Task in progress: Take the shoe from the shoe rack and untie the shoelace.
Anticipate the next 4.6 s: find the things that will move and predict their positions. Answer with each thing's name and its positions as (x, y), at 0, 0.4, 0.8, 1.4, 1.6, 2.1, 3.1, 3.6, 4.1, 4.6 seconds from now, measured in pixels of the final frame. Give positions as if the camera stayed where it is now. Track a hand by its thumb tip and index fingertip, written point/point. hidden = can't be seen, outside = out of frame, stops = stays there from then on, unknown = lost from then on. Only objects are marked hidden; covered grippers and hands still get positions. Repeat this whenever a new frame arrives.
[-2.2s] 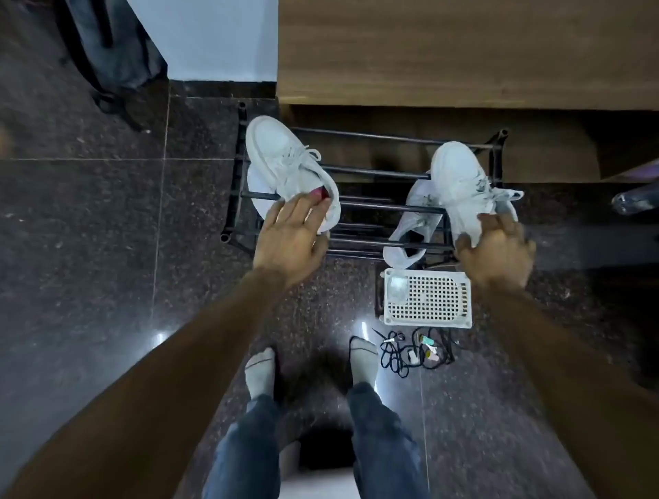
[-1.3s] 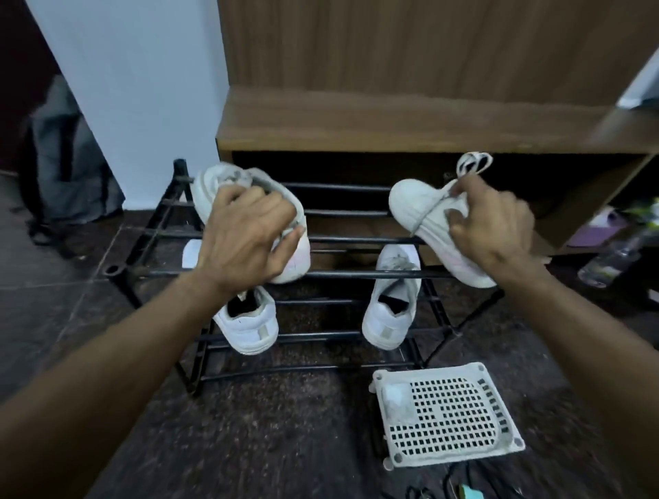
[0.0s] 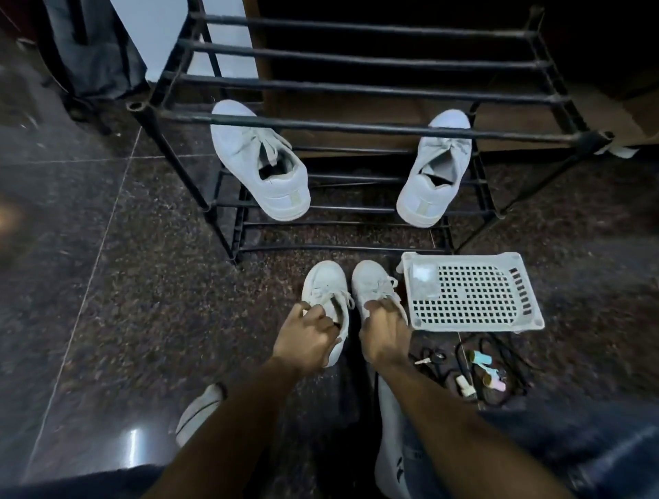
off-white lace-up sneaker: (326, 307) (327, 288) (327, 297) (327, 297) (327, 297) (327, 297) (327, 297) (325, 325) (319, 394) (322, 395)
white sneaker with dark lining: (259, 160) (259, 160) (259, 160) (260, 169) (266, 201) (233, 334) (208, 321) (210, 329) stops
white sneaker with dark lining: (436, 169) (436, 169) (436, 169) (433, 173) (412, 204) (305, 309) (258, 310) stops
left hand: (330, 350)/(320, 342) (338, 334)/(334, 329) (318, 220)/(324, 204) (298, 202)/(284, 190) (290, 248)/(285, 228) (255, 406)/(251, 391) (239, 372)/(235, 347) (283, 373)/(292, 360) (308, 402)/(317, 389) (310, 397)/(319, 397)
right hand: (369, 326)/(367, 309) (363, 314)/(360, 304) (400, 204)/(409, 188) (410, 200)/(421, 189) (386, 223)/(398, 217) (277, 366)/(290, 349) (282, 356)/(273, 346) (323, 384)/(321, 372) (331, 414)/(350, 424) (332, 430)/(339, 417)

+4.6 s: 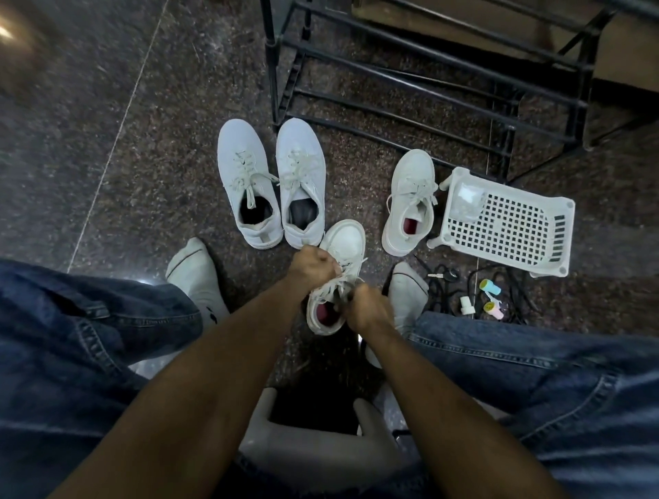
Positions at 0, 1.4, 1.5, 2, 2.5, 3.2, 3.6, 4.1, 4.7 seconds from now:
left hand: (329, 271)/(337, 274) (335, 185)/(333, 188) (329, 226)/(322, 214) (330, 292)/(326, 279) (338, 235)/(339, 243) (315, 271)/(302, 250) (331, 290)/(326, 269) (328, 290)/(338, 273) (343, 291)/(340, 276)
right hand: (342, 303)/(350, 296) (333, 300)/(352, 293) (340, 287)/(348, 276) (349, 287)/(347, 289) (383, 222)/(393, 232) (360, 267)/(365, 260) (343, 297)/(353, 280) (356, 296)/(362, 282) (359, 295)/(369, 283)

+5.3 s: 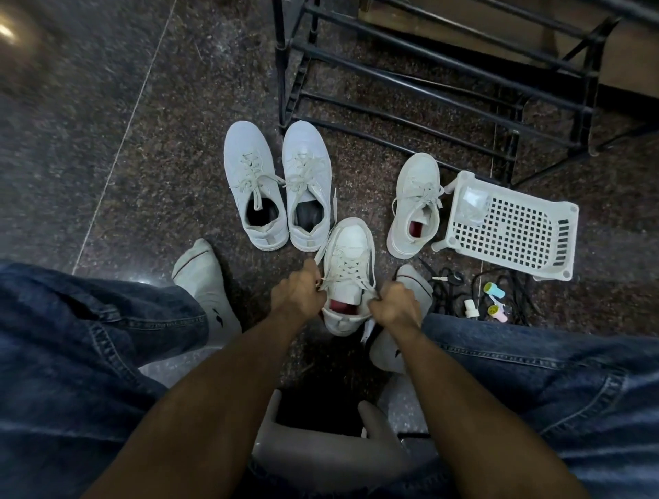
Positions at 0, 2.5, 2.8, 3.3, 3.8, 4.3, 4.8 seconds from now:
off-white lace-up sneaker: (348, 276) (357, 264) (358, 264) (357, 263) (356, 265) (356, 270) (354, 279)
pink insole: hidden hidden hidden hidden (356, 304) (395, 303) (384, 253)
left hand: (324, 291)/(316, 278) (355, 273)/(355, 276) (356, 273)/(356, 276) (355, 276)/(357, 276) (357, 277)/(358, 275) (359, 279)/(359, 275) (335, 242)/(351, 256)
right hand: (373, 300)/(381, 296) (345, 285)/(349, 284) (346, 283)/(351, 285) (347, 288)/(351, 287) (359, 290)/(357, 290) (409, 295)/(407, 288) (412, 274)/(408, 271)

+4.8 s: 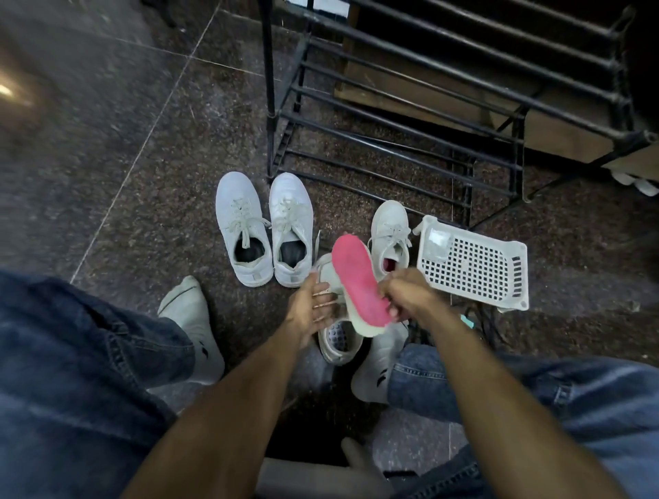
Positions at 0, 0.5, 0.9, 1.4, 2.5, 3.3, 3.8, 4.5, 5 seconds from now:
off-white lace-up sneaker: (335, 309) (337, 305) (351, 253) (345, 237) stops
off-white lace-up sneaker: (390, 242) (390, 242) (390, 242) (390, 242) (378, 254) (368, 296) (365, 300) (360, 307) (363, 301)
pink insole: (360, 283) (303, 302) (296, 328) (302, 318) (300, 326) (308, 305) stops
left hand: (317, 274)/(332, 288) (287, 313)/(295, 305) (274, 323)/(278, 326) (279, 318)/(283, 317) (300, 302)/(308, 305) (329, 298)/(333, 302) (351, 311)/(362, 288) (380, 217)/(381, 224) (352, 322)/(355, 307)
right hand: (385, 300)/(382, 298) (344, 321)/(358, 320) (366, 266)/(374, 270) (377, 261)/(388, 246) (358, 309)/(365, 297) (349, 327)/(351, 331) (373, 322)/(377, 317) (365, 324)/(372, 322) (366, 318)/(367, 317)

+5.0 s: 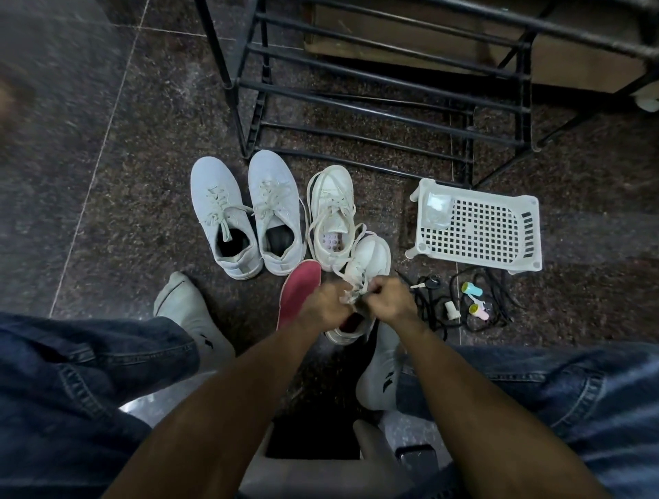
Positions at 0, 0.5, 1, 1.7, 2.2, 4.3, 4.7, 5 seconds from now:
left hand: (349, 308)/(352, 291) (349, 296)/(341, 290) (338, 291)/(330, 289) (357, 300)/(361, 292) (361, 284)/(360, 285) (360, 285)/(362, 282) (360, 286)/(364, 283) (368, 289)/(367, 288)
right hand: (365, 301)/(365, 302) (406, 218)/(406, 219) (370, 304)/(379, 299) (377, 303)/(383, 299) (374, 296)/(389, 293) (349, 294)/(351, 292) (360, 297)/(359, 303) (363, 301)/(364, 303)

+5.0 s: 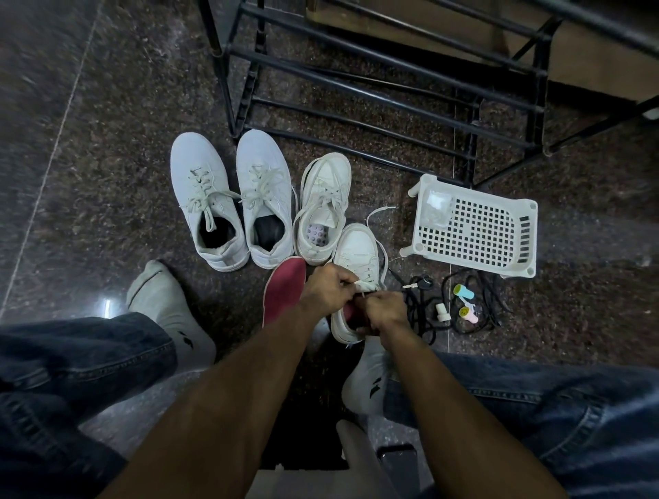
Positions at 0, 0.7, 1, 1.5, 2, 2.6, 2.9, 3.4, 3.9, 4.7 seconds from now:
off-white lace-up sneaker: (355, 278) (355, 278) (358, 290) (362, 279) (358, 275) (367, 264) (365, 269) (364, 270) (365, 276) (367, 285)
pink insole: (353, 312) (398, 310) (419, 283) (319, 321) (303, 338) (312, 340) stops
left hand: (360, 289)/(360, 288) (361, 294)/(360, 286) (323, 264)/(328, 271) (305, 306)/(311, 293) (289, 331)/(293, 328) (336, 286)/(340, 276) (352, 277)/(353, 259) (332, 269)/(329, 270) (371, 228)/(369, 240) (430, 234)/(427, 260)
right hand: (355, 302)/(357, 305) (404, 290)/(402, 290) (431, 257)/(428, 255) (325, 325)/(331, 340) (338, 318)/(350, 313) (359, 311)/(350, 309) (384, 282)/(387, 265) (419, 280)/(423, 276) (414, 262)/(408, 264) (395, 277)/(397, 288)

